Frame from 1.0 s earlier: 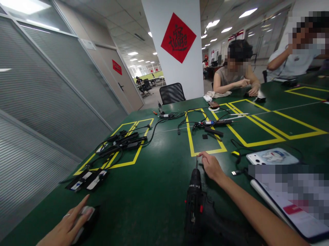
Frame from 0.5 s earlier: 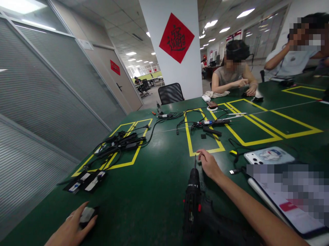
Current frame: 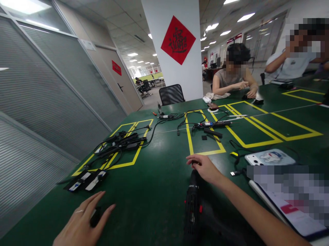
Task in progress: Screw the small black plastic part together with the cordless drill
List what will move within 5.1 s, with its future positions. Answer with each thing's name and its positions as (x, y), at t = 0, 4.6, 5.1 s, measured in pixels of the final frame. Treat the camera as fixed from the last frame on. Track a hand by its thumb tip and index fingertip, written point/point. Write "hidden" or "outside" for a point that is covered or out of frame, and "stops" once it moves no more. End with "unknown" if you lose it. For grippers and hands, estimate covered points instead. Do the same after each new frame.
right hand: (194, 166)/(186, 160) (185, 174)/(182, 174) (186, 174)/(182, 174)

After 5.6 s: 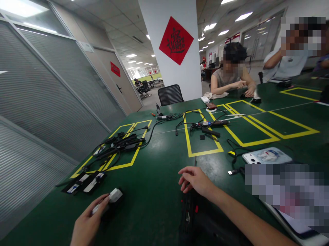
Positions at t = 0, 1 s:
small black plastic part with white label: (109, 202) (186, 161)
left hand: (106, 198)/(105, 196) (188, 165)/(187, 154)
right hand: (183, 174)/(179, 174) (190, 163)/(187, 158)

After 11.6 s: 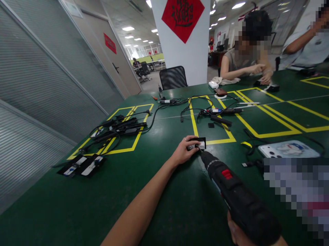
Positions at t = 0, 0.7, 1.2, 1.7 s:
left hand: (198, 149)/(202, 144) (198, 149)/(202, 145) (198, 149)/(202, 144) (197, 149)/(197, 136)

